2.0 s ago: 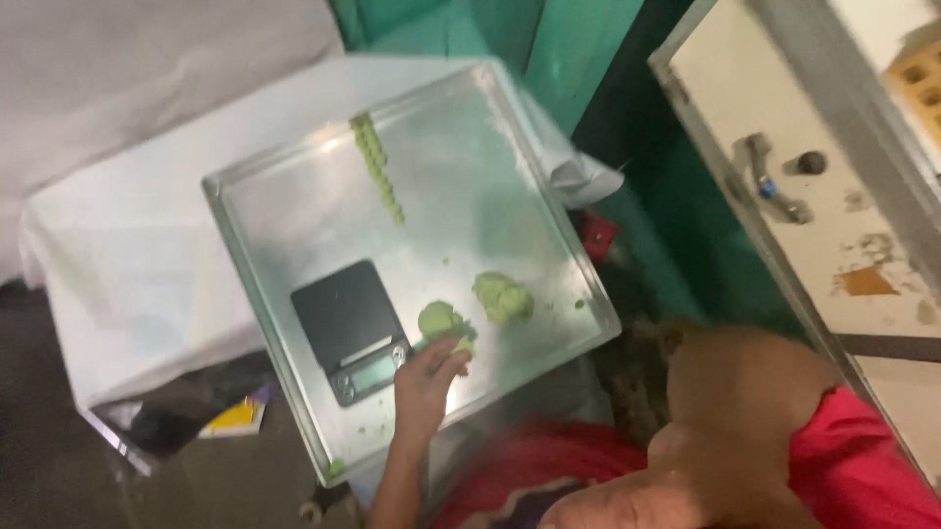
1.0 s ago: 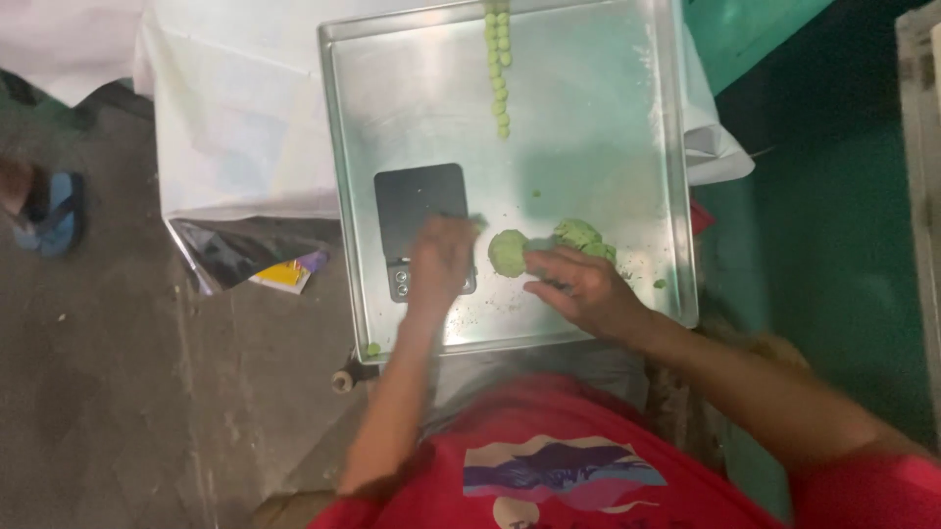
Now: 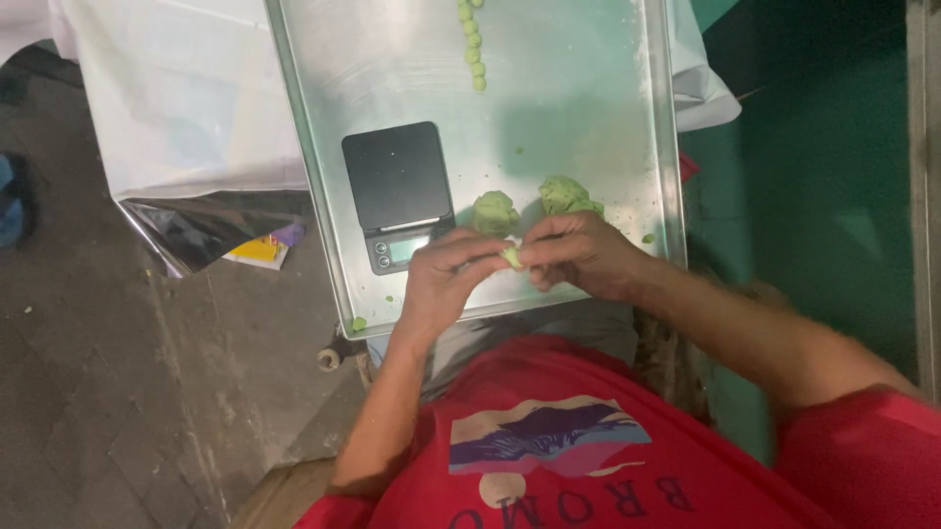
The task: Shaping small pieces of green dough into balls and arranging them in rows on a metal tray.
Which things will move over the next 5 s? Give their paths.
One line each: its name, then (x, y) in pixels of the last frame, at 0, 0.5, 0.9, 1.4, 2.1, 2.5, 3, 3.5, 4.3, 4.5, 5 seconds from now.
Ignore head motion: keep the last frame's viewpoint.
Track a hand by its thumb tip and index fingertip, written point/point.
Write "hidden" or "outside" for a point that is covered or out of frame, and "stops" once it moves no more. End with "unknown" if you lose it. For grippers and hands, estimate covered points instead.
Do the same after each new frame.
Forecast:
left hand: (511, 264)/(511, 247) (507, 271)/(505, 274) (507, 256)/(502, 242) (504, 269)/(513, 261) (507, 263)/(511, 251) (503, 259)/(520, 253) (504, 258)/(499, 245) (509, 259)/(518, 241) (515, 262)/(522, 262) (518, 264)/(530, 257) (544, 284)/(536, 245)
right hand: (528, 256)/(521, 250) (525, 281)/(513, 258) (524, 258)/(522, 243) (515, 281)/(512, 251) (526, 264)/(523, 249) (521, 267)/(514, 245) (516, 268)/(513, 243) (521, 260)/(517, 239) (510, 281)/(509, 242) (508, 279)/(504, 255) (521, 309)/(495, 209)

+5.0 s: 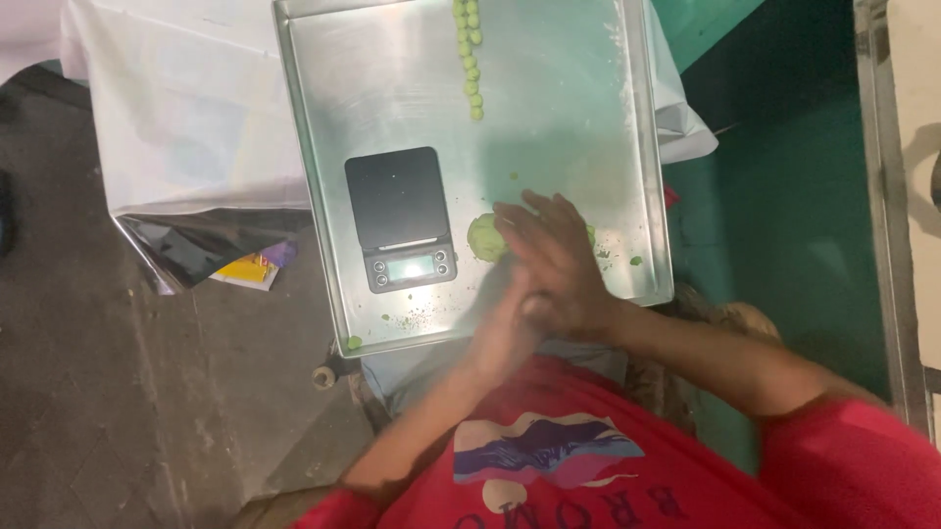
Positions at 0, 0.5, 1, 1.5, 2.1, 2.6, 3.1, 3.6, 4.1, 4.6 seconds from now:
small green dough ball: hidden hidden hidden hidden (457, 210) (484, 50) (480, 61) (476, 73) (469, 51) (473, 64)
left hand: (538, 300)/(530, 264) (549, 259)/(556, 253) (499, 263)/(510, 217) (511, 243)/(513, 208) (435, 270)/(417, 230) (457, 308)/(459, 288) (508, 355)/(504, 338) (463, 325)/(464, 297) (454, 318)/(461, 303) (457, 309)/(458, 297)
right hand: (521, 319)/(495, 225) (540, 351)/(559, 200) (507, 310)/(497, 200) (500, 232)/(510, 145) (463, 221)/(461, 203) (489, 54)/(487, 43) (522, 67)/(529, 62) (474, 61)/(475, 57) (474, 59)/(479, 50) (479, 64)/(481, 58)

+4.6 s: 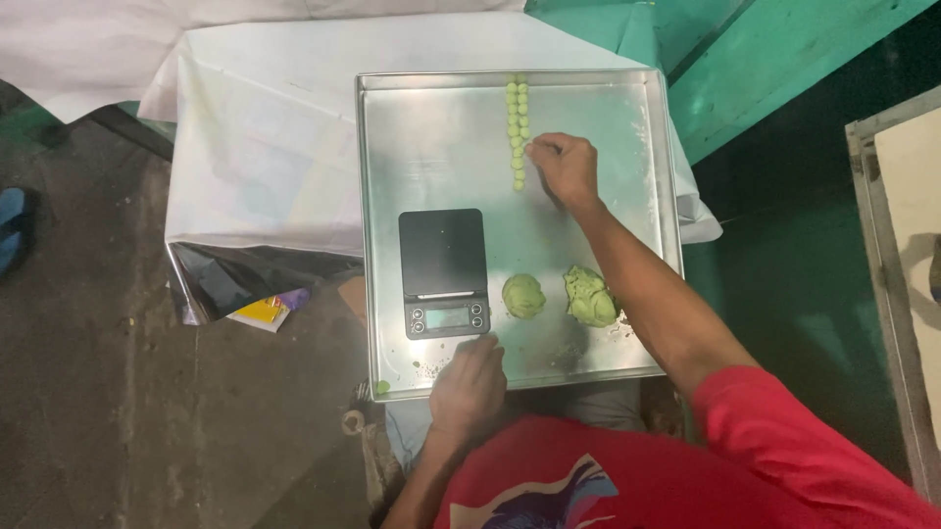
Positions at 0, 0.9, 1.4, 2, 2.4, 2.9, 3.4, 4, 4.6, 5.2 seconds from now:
small green dough ball: hidden hidden hidden hidden (535, 291) (550, 286) (524, 308) (525, 292) (534, 309) (531, 312)
left hand: (499, 360)/(502, 348) (518, 327)/(516, 300) (536, 308)/(523, 287) (526, 317)/(519, 290) (523, 317)/(519, 291) (542, 315)/(525, 276) (519, 307)/(512, 297) (526, 295)/(512, 285) (533, 302)/(522, 297) (522, 309)/(528, 309)
right hand: (532, 145)/(534, 140) (553, 250)/(546, 233) (550, 261)/(542, 256) (529, 309)/(530, 292) (536, 304)/(538, 285) (551, 291)/(555, 272) (537, 302)/(535, 302) (535, 310)/(530, 283) (542, 315)/(528, 305) (533, 320)/(530, 307)

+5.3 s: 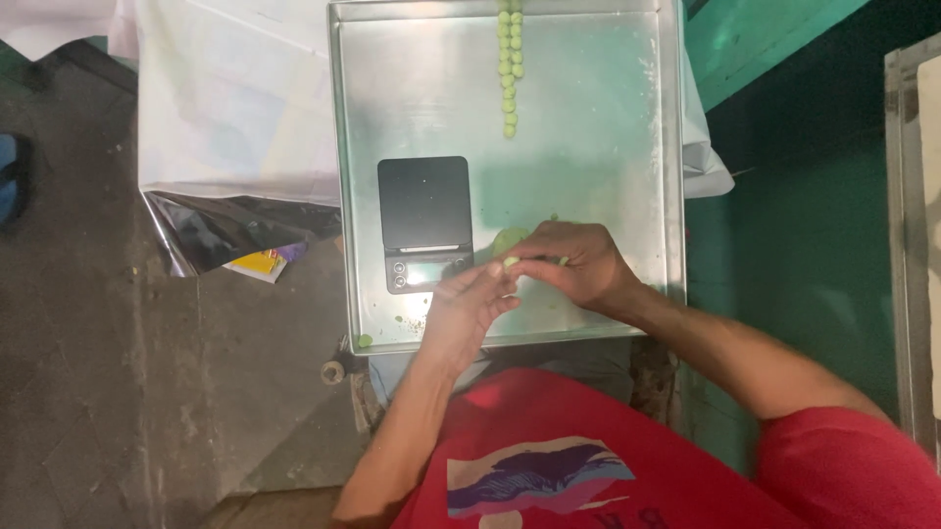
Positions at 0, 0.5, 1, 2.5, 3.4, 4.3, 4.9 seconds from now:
small green dough ball: (510, 263) (511, 272) (512, 284) hidden hidden (492, 185) (507, 87)
left hand: (502, 266)/(511, 260) (499, 270)/(509, 262) (512, 279)/(521, 273) (553, 249)/(583, 198) (520, 247)/(538, 225) (473, 311)/(456, 267) (472, 326)/(478, 312)
right hand: (511, 271)/(506, 261) (519, 278)/(513, 265) (505, 293)/(496, 264) (523, 323)/(521, 220) (502, 376)/(451, 279) (513, 189)/(507, 172) (520, 92)/(525, 79)

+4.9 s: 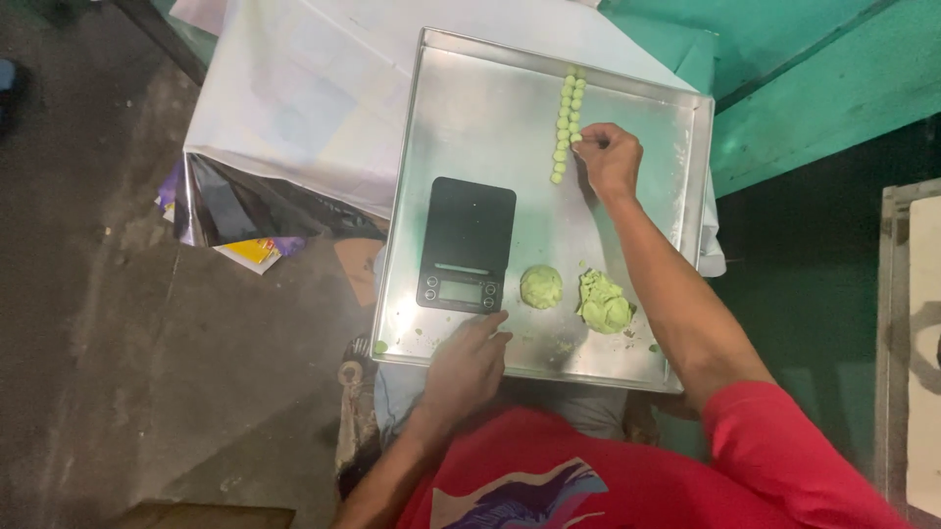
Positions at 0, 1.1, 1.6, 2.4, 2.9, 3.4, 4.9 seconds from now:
small green dough ball: hidden hidden hidden (558, 276) (576, 271) (568, 286) (479, 230)
left hand: (502, 349)/(510, 336) (505, 347)/(511, 339) (552, 316)/(540, 278) (547, 300)/(543, 273) (553, 304)/(545, 268) (566, 285)/(560, 278) (478, 233)/(474, 223)
right hand: (576, 146)/(583, 136) (588, 149)/(588, 146) (565, 298)/(551, 264) (570, 286)/(557, 279) (582, 281)/(581, 265) (571, 304)/(568, 286) (570, 285)/(563, 274)

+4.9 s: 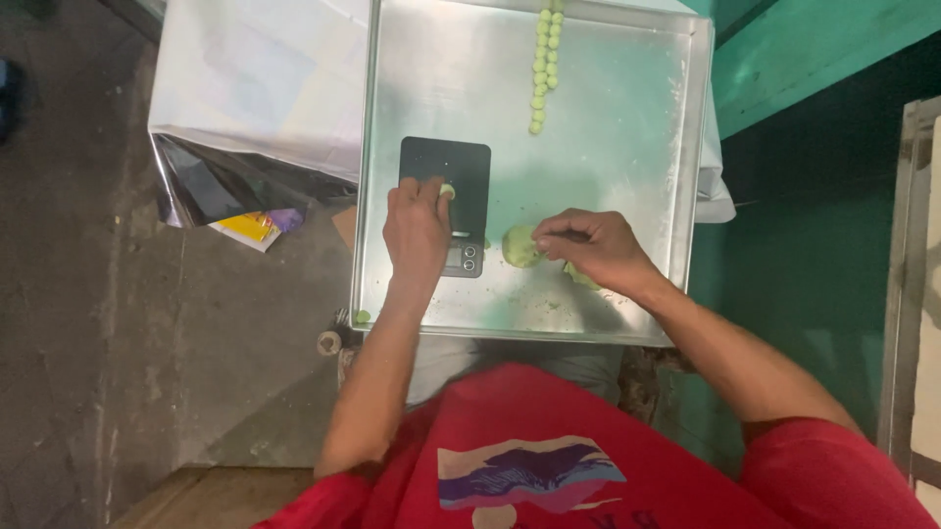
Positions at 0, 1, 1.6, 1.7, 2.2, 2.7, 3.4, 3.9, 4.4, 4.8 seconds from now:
small green dough ball: (447, 191) (521, 255) (535, 282) (520, 262) (520, 280) (523, 275) (519, 292) (504, 274) stops
left hand: (446, 194)/(441, 183) (520, 262)/(516, 248) (534, 288)/(533, 267) (519, 266)/(515, 254) (510, 277)/(517, 281) (522, 276)/(527, 277) (528, 293)/(548, 292) (519, 272)/(536, 290) (508, 268)/(523, 283) (500, 272)/(514, 267)
right hand: (540, 242)/(534, 232) (527, 258)/(523, 246) (540, 287)/(535, 275) (531, 264)/(528, 256) (516, 294)/(508, 263) (514, 286)/(505, 262) (515, 303)/(508, 289) (513, 286)/(493, 259) (511, 284)/(495, 252) (509, 285)/(501, 262)

